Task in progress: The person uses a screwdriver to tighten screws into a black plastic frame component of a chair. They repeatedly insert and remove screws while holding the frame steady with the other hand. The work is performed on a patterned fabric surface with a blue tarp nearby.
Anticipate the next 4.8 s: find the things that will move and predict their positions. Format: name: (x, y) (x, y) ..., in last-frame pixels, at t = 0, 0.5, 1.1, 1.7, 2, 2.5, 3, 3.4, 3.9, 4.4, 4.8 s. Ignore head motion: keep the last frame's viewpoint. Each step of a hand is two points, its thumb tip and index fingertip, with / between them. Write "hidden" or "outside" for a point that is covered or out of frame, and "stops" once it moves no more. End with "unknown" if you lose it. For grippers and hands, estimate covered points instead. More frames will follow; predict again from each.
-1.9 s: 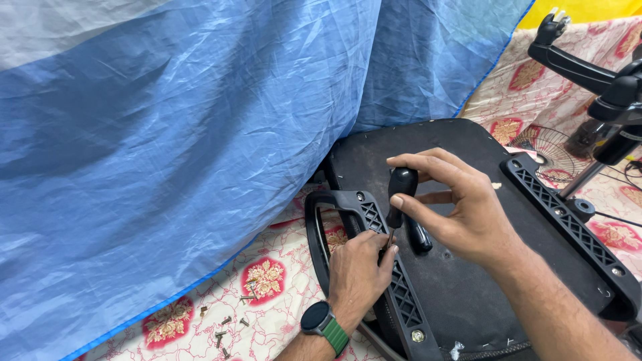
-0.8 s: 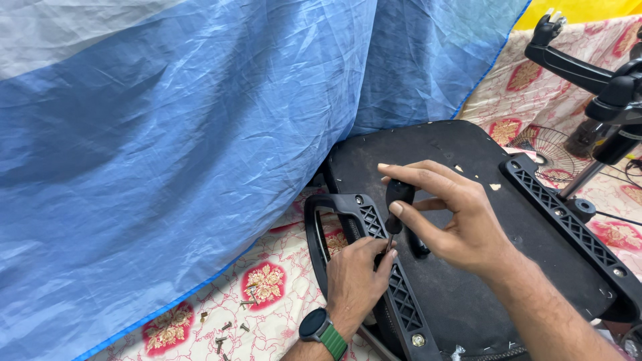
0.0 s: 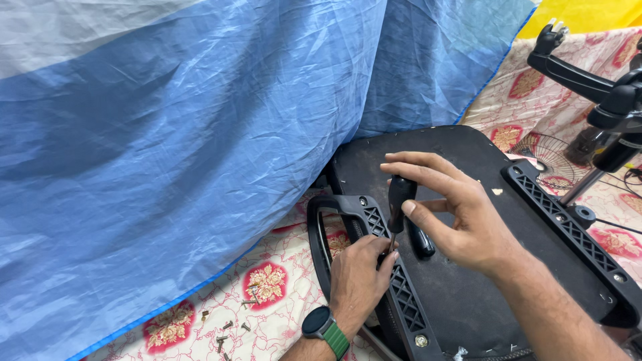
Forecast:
black-handled screwdriver: (398, 211) (410, 212) (411, 212) (416, 205) (415, 205) (414, 208) (411, 207) (404, 209) (403, 210) (409, 207) (405, 215)
right hand: (400, 204)/(385, 168) (402, 205)/(405, 166) (401, 208)/(392, 165) (408, 203)/(398, 157) (408, 205)/(396, 155) (409, 206)/(392, 155) (403, 201)/(397, 158) (395, 205)/(388, 162) (400, 204)/(389, 165) (402, 201)/(403, 168) (396, 214)/(389, 179)

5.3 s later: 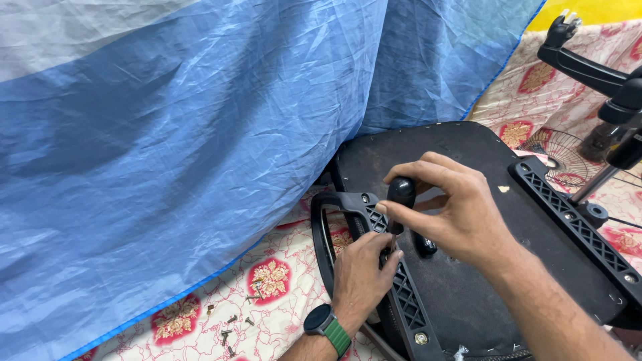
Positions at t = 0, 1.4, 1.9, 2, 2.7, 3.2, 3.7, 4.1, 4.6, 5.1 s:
black-handled screwdriver: (398, 210) (417, 205) (423, 204) (423, 204) (400, 210) (400, 208) (370, 212) (304, 287) (287, 321) (282, 317)
dark blue-black screwdriver: (423, 242) (423, 242) (423, 242) (423, 242) (423, 242) (423, 242) (423, 242) (423, 242) (413, 211) (441, 198)
left hand: (399, 253)/(394, 239) (376, 238)/(373, 252) (378, 239)/(369, 257) (379, 238)/(369, 255) (378, 237)/(370, 251) (379, 237)/(367, 253) (313, 247)/(335, 257) (291, 271)/(301, 275) (293, 308)/(279, 308) (305, 269)/(291, 266)
right hand: (385, 205)/(387, 174) (410, 205)/(413, 173) (419, 198)/(422, 168) (417, 199)/(422, 168) (400, 219)/(390, 174) (390, 211)/(397, 174) (382, 220)/(397, 194) (329, 298)/(322, 274) (408, 234)/(417, 213) (448, 205)/(455, 191)

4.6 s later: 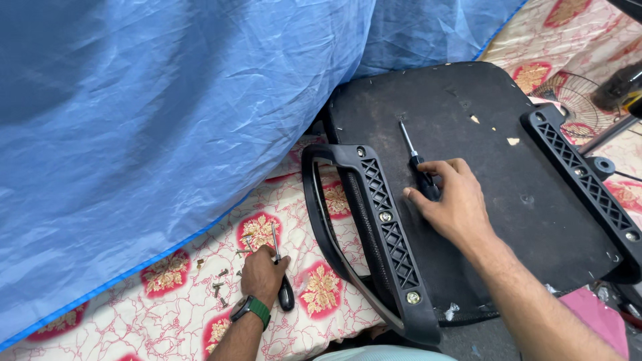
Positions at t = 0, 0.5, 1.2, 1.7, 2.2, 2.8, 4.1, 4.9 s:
black-handled screwdriver: (281, 273) (274, 270) (262, 266) stops
dark blue-black screwdriver: (418, 168) (453, 154) (454, 163) (441, 168) (424, 171) (426, 173) (412, 176) (418, 176)
left hand: (288, 260)/(273, 259) (299, 224)/(284, 220) (381, 197)/(373, 205) (381, 196)/(372, 207) stops
right hand: (409, 192)/(421, 168) (458, 161)/(468, 145) (449, 157)/(466, 102) (436, 161)/(445, 104) (408, 162)/(424, 121) (419, 153)/(420, 118) (404, 156)/(395, 119) (407, 161)/(415, 143)

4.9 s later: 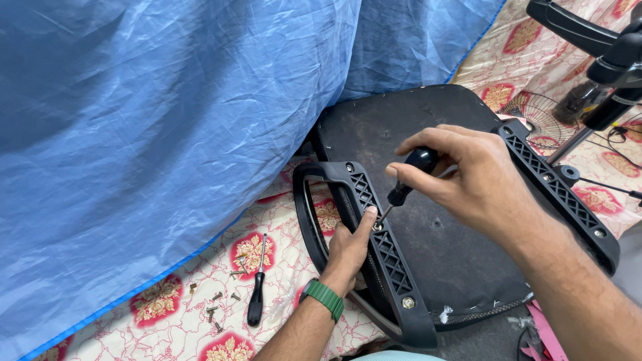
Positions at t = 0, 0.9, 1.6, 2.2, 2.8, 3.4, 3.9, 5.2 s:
black-handled screwdriver: (258, 286) (258, 286) (258, 286) (267, 269) (327, 232) (473, 152) (426, 163) (410, 172)
dark blue-black screwdriver: (407, 182) (346, 198) (288, 270) (304, 261) stops
left hand: (372, 211)/(362, 224) (297, 223)/(323, 230) (297, 274)/(280, 274) (273, 282)/(256, 278) (325, 228)/(320, 232) (378, 201)/(374, 191) (385, 234)/(379, 213) (388, 228)/(382, 219)
right hand: (395, 172)/(401, 156) (361, 208)/(368, 193) (328, 258)/(325, 251) (331, 247)/(324, 236) (353, 239)/(328, 208) (423, 166)/(417, 164) (396, 179)/(392, 183) (382, 195)/(381, 192)

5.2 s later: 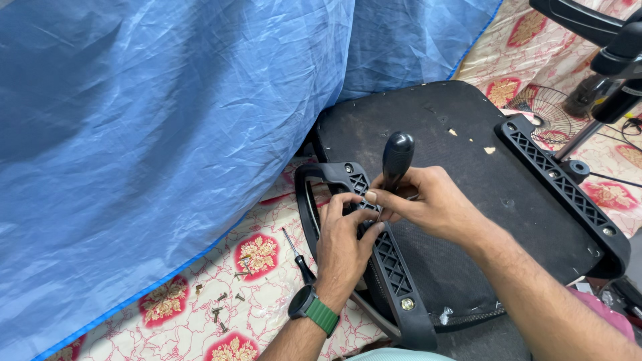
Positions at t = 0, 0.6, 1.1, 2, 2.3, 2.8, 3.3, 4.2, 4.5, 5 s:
left hand: (383, 229)/(377, 220) (396, 238)/(332, 205) (393, 233)/(374, 231) (390, 230)/(384, 233) (390, 230)/(379, 229) (373, 228)/(369, 231) (389, 236)/(374, 232) (389, 234)/(375, 235) (388, 234)/(378, 234) (386, 234)/(371, 235)
right hand: (373, 197)/(374, 194) (396, 187)/(399, 125) (395, 188)/(409, 121) (369, 192)/(385, 147) (374, 183)/(387, 127) (390, 172)/(369, 130) (381, 183)/(358, 146) (383, 166)/(357, 134) (382, 161)/(387, 137) (391, 163)/(389, 133)

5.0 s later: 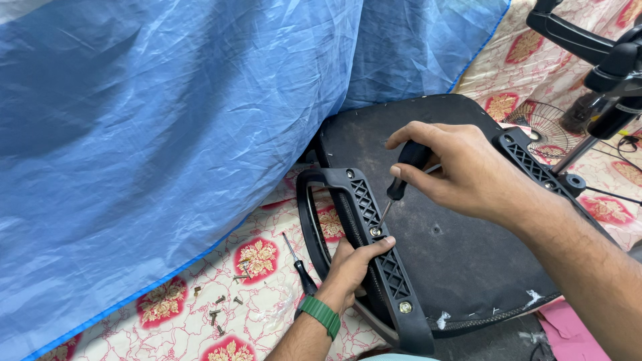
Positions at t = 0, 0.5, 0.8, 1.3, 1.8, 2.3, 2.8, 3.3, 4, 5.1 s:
black-handled screwdriver: (403, 176) (399, 178) (402, 180) (400, 180) (401, 175) (398, 177) (387, 181) (389, 182) (386, 184) (397, 186)
right hand: (396, 171)/(394, 143) (393, 180)/(377, 137) (402, 187)/(394, 157) (382, 186)/(398, 157) (390, 179)/(395, 154) (388, 180)/(394, 156) (372, 187)/(386, 151) (373, 183)/(383, 159) (377, 186)/(368, 158) (414, 192)/(387, 182)

